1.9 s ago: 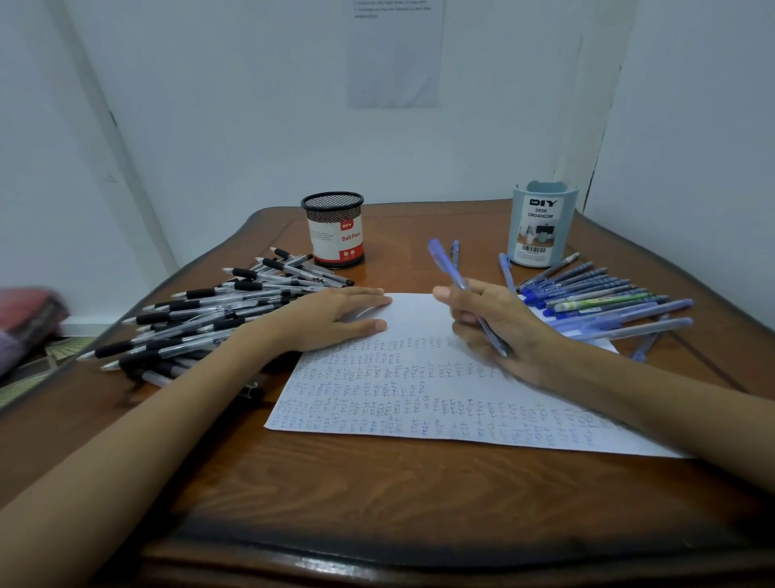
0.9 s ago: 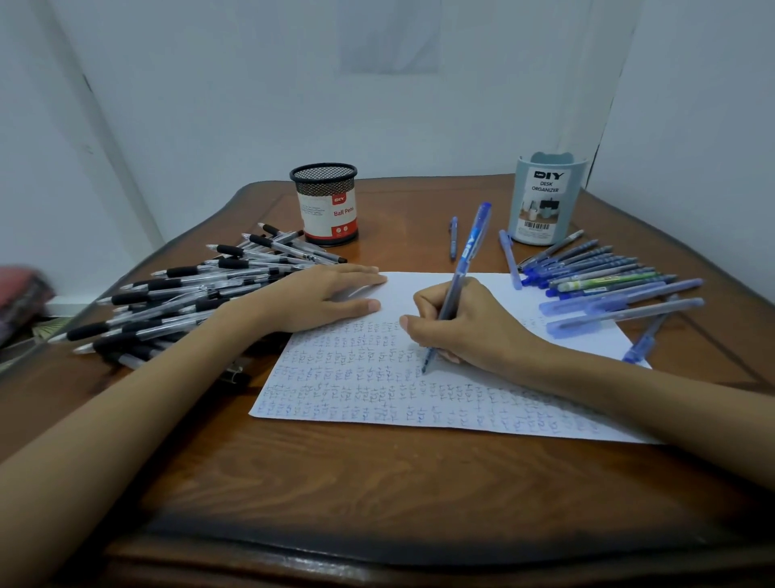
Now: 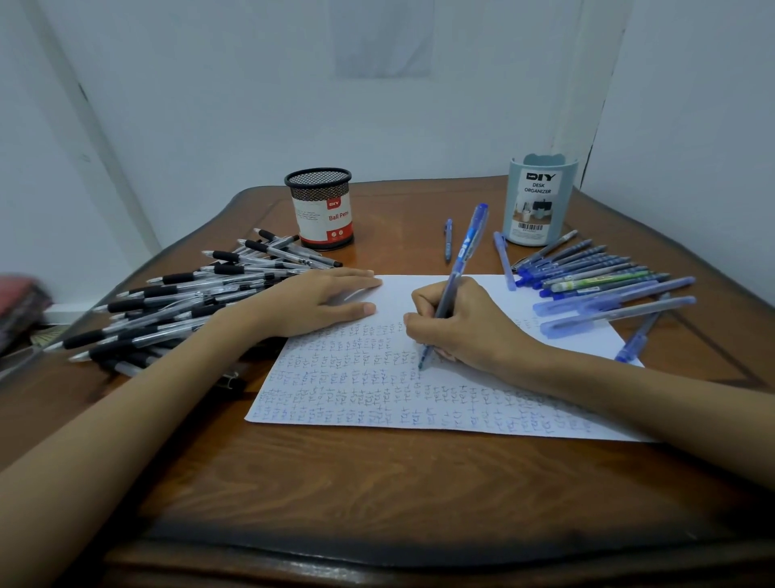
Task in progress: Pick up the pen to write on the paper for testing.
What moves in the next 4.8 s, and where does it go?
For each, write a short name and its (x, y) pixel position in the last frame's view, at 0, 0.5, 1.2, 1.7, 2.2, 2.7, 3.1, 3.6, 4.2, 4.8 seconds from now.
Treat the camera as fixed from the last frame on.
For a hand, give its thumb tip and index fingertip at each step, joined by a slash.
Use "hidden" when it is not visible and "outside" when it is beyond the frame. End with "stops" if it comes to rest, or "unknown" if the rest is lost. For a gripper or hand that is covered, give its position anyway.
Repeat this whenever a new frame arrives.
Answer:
blue retractable pen: (454, 286) (458, 282) (464, 300) (457, 292) (479, 232) (457, 242) stops
lavender stick pen: (504, 259) (504, 259) (504, 259) (504, 259) (504, 259) (504, 257) (511, 224) (504, 282) (516, 289) (628, 283)
translucent lavender pen cap: (510, 279) (510, 279) (510, 279) (510, 279) (510, 279) (507, 276) (475, 215) (463, 276) (465, 292) (484, 310)
right hand: (403, 320)/(442, 331) (405, 318)/(444, 327) (434, 249)/(405, 275) (432, 257)/(429, 287) (469, 237)/(477, 237) (479, 222)/(501, 224) (479, 217)/(487, 234) (471, 276)/(466, 278) (461, 285)/(460, 261) (561, 267)/(532, 282)

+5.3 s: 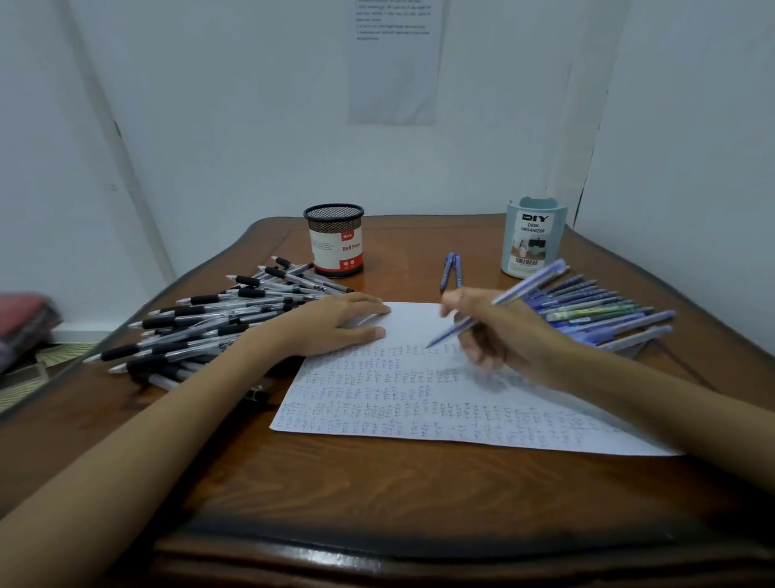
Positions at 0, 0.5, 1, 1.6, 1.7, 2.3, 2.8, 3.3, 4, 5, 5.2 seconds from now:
lavender stick pen: (496, 303) (485, 329) (486, 327) (488, 324) (488, 325) (497, 319) (568, 268) (571, 267) (548, 272) (510, 281) (489, 274)
translucent lavender pen cap: (485, 336) (485, 336) (485, 336) (485, 336) (485, 336) (485, 336) (485, 336) (465, 323) (462, 306) (462, 295) (442, 284)
left hand: (386, 330)/(394, 307) (385, 330)/(395, 307) (385, 330)/(396, 307) (385, 330)/(395, 305) (384, 330)/(394, 305) (384, 330)/(394, 305) (445, 330)/(465, 304) (470, 327)/(472, 316) (476, 306)/(481, 301) (458, 304)/(463, 296) (438, 289)/(438, 269)
right hand: (446, 302)/(446, 322) (419, 347)/(458, 366) (425, 346)/(461, 364) (425, 341)/(459, 360) (427, 341)/(460, 361) (427, 334)/(458, 354) (510, 273)/(520, 288) (539, 284)/(544, 279) (521, 282)/(526, 278) (487, 285)/(490, 282) (506, 256)/(493, 266)

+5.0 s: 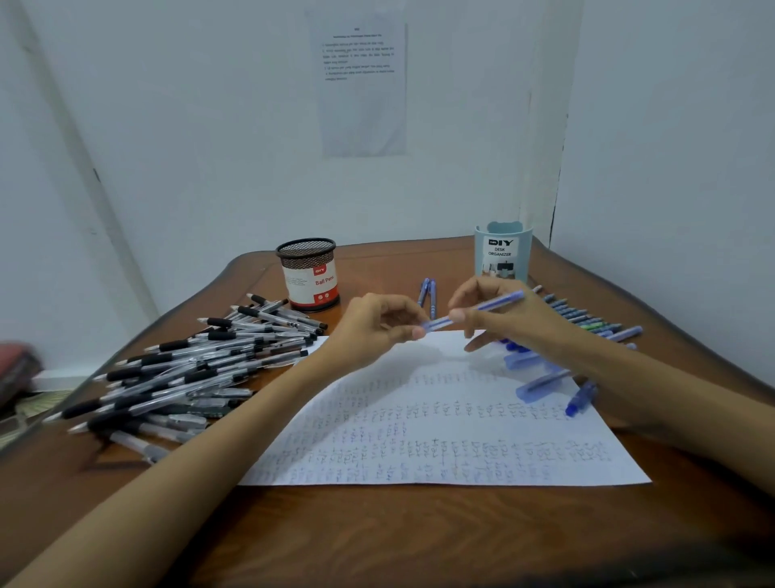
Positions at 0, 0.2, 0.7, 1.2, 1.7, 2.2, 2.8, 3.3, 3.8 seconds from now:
lavender stick pen: (472, 310) (453, 304) (440, 294) stops
translucent lavender pen cap: (430, 326) (411, 315) (434, 281) stops
blue retractable pen: hidden hidden hidden (519, 321) (512, 325) (509, 311) (454, 399) (457, 302) (441, 350)
left hand: (427, 335)/(430, 326) (406, 321)/(407, 300) (370, 337)/(376, 328) (373, 338)/(376, 332) (374, 340)/(378, 326) (371, 338)/(375, 330) (368, 337)/(370, 336) (372, 355)/(379, 332) (365, 357)/(377, 331)
right hand: (450, 316)/(454, 313) (469, 285)/(457, 296) (432, 303)/(433, 304) (517, 307)/(494, 313) (486, 333)/(477, 323) (442, 299)/(458, 323) (430, 421)/(398, 387) (417, 276)/(426, 314) (379, 367)/(427, 389)

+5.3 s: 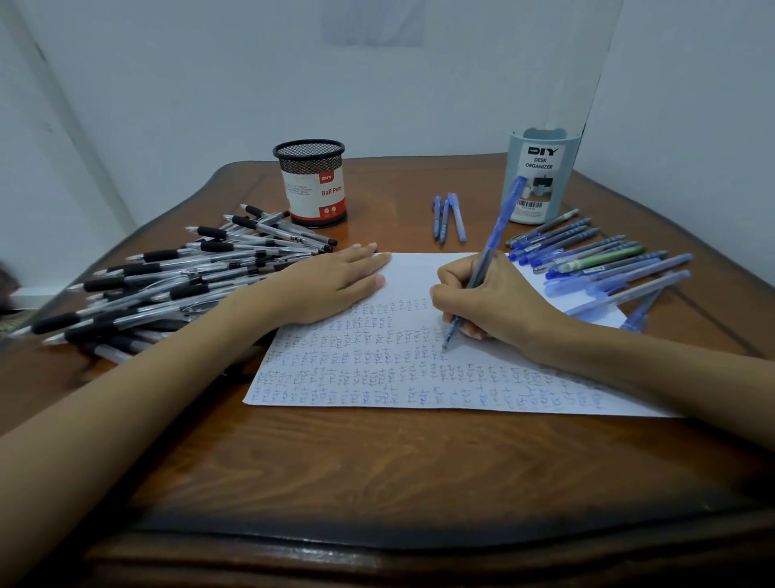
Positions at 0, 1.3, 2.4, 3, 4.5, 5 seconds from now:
blue retractable pen: (484, 263) (477, 252) (467, 221) stops
gray and clear gel pen: (544, 227) (544, 227) (544, 227) (548, 222) (594, 144) (519, 264)
clear pen cap: hidden hidden hidden (519, 233) (462, 305) (462, 305)
right hand: (429, 294)/(471, 305) (452, 229)/(425, 224) (461, 195)/(475, 214) (546, 227)/(521, 222) (538, 184)/(496, 185) (423, 303)/(462, 316)

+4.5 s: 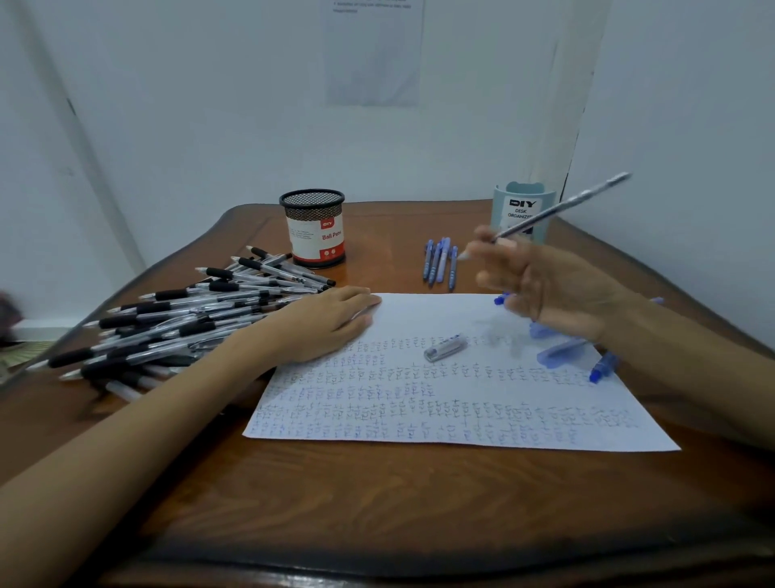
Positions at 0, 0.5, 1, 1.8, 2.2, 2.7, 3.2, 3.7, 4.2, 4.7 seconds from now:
gray and clear gel pen: (545, 216) (489, 310) (474, 306) (475, 304) (477, 303) (479, 300) (567, 248) (551, 255) (545, 263) (542, 266)
clear pen cap: (444, 348) (444, 348) (444, 348) (444, 348) (444, 348) (444, 348) (444, 348) (429, 314) (428, 298) (431, 296)
left hand: (374, 317)/(384, 293) (373, 314)/(384, 292) (373, 316)/(384, 292) (373, 316)/(384, 293) (374, 315)/(385, 292) (374, 315)/(385, 293) (426, 325)/(443, 303) (422, 321)/(426, 317) (418, 306)/(422, 306) (421, 306)/(423, 306)
right hand: (510, 240)/(475, 239) (412, 342)/(448, 354) (419, 333)/(463, 348) (427, 337)/(468, 346) (429, 332)/(468, 343) (430, 327)/(468, 339) (519, 246)/(509, 263) (480, 265)/(483, 267) (470, 271)/(479, 273) (464, 281)/(482, 279)

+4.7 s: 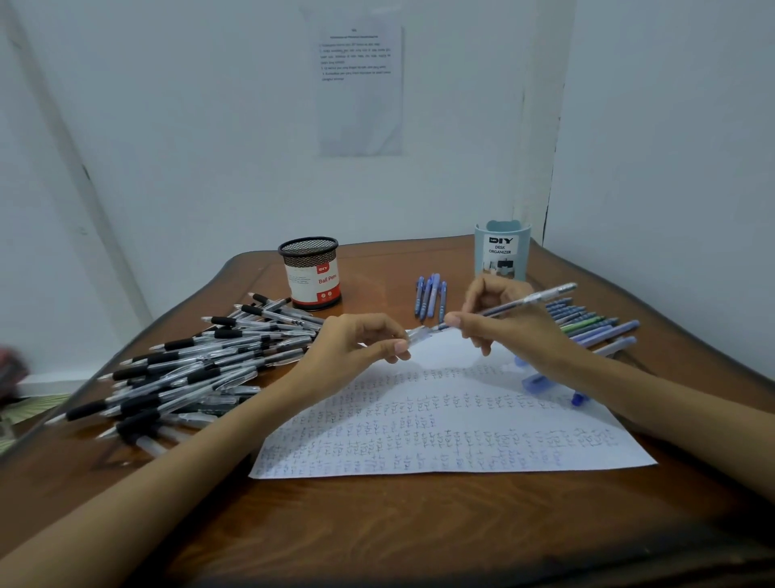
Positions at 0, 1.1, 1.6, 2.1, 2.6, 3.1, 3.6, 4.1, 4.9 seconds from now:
gray and clear gel pen: (500, 308) (469, 308) (443, 309) (445, 300) stops
clear pen cap: (418, 335) (419, 339) (432, 317) (442, 299) (449, 285) stops
blue retractable pen: (534, 310) (534, 310) (534, 310) (533, 312) (531, 314) (517, 258) (491, 283) (465, 341) (465, 350)
left hand: (409, 344)/(413, 343) (413, 346)/(416, 347) (398, 364)/(399, 333) (395, 361)/(400, 335) (395, 362)/(402, 337) (390, 367)/(396, 343) (384, 367)/(393, 345) (393, 375)/(393, 345) (394, 376)/(395, 344)
right hand: (447, 320)/(463, 316) (445, 316)/(445, 322) (431, 305)/(424, 307) (452, 287)/(435, 288) (530, 314)/(512, 311) (507, 257)/(494, 200) (492, 258)/(491, 217) (442, 306)/(434, 343) (409, 377)/(450, 394)

